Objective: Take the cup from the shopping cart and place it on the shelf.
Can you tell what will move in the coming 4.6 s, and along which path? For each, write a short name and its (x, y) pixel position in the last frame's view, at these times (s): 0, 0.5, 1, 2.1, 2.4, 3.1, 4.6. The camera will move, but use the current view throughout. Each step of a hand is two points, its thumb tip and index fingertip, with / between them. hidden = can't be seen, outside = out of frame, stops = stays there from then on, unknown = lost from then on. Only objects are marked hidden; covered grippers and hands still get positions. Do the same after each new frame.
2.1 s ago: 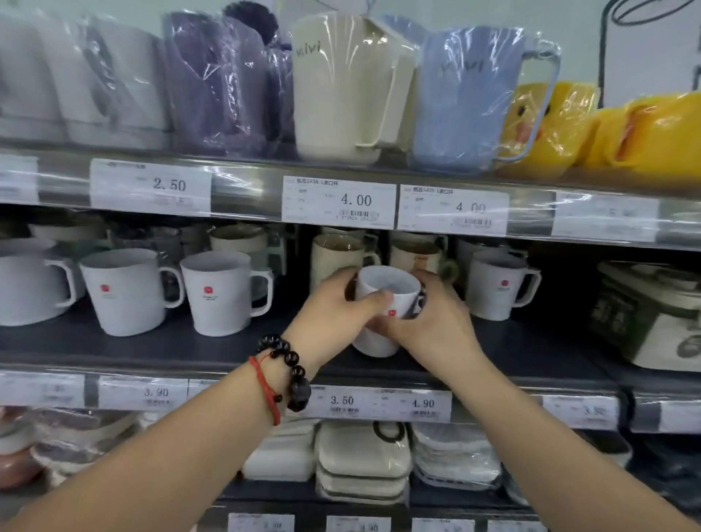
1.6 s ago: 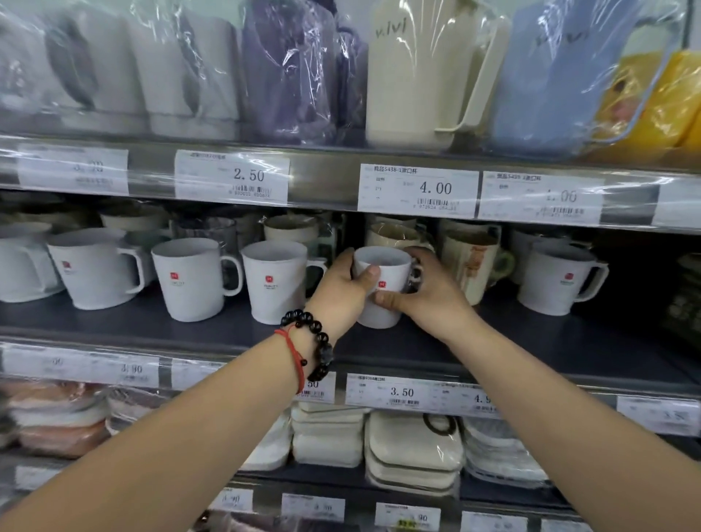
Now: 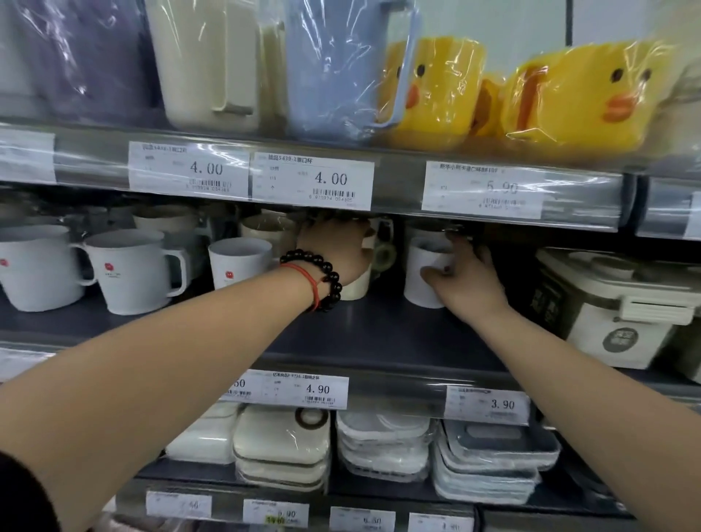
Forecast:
white mug with red logo: (241, 264) (237, 279) (213, 269) stops
left hand: (368, 249)/(371, 231) (166, 269)/(177, 245) outside outside outside outside outside
right hand: (425, 270)/(446, 234) (227, 284)/(237, 242) (145, 264)/(171, 222) outside outside outside outside

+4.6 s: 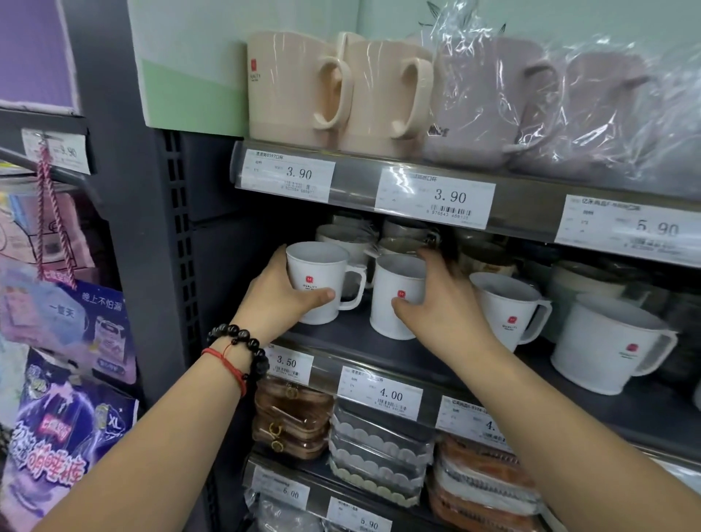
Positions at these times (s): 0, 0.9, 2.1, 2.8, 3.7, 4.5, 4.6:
white mug with red logo: (318, 282) (317, 283) (303, 280) stops
white mug with red logo: (504, 313) (504, 313) (494, 314) (508, 314) (480, 309) stops
white mug with red logo: (606, 346) (606, 346) (606, 346) (603, 345) (607, 344) (623, 337) (610, 342)
left hand: (333, 292)/(310, 255) (335, 287)/(290, 235) (393, 293)/(382, 244) (534, 323)/(533, 282) (613, 346)/(610, 294) outside outside
right hand: (398, 295)/(416, 248) (396, 339)/(402, 280) (487, 327)/(503, 289) (598, 355)/(644, 309) outside outside outside

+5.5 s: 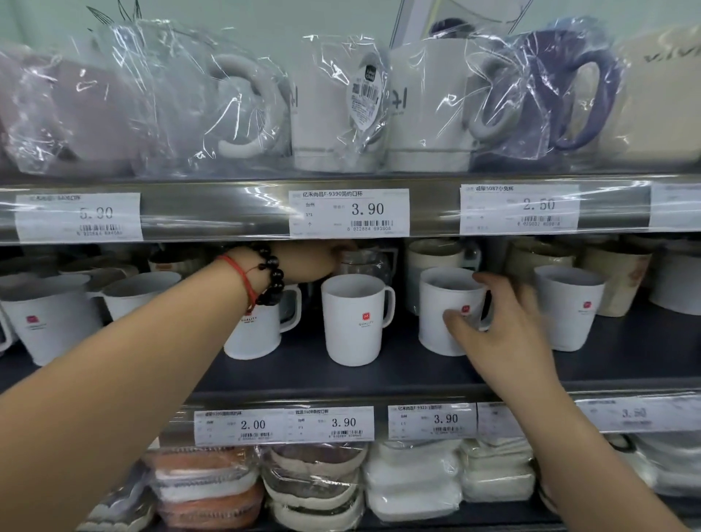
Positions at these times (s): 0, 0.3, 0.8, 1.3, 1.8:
left hand: (343, 246)/(348, 254) (377, 316)/(386, 282) (363, 321)/(380, 277) (360, 338)/(344, 273) (363, 335)/(330, 267)
right hand: (451, 313)/(473, 275) (444, 313)/(467, 281) (484, 304)/(502, 267) (551, 307)/(589, 272) (553, 308)/(587, 275)

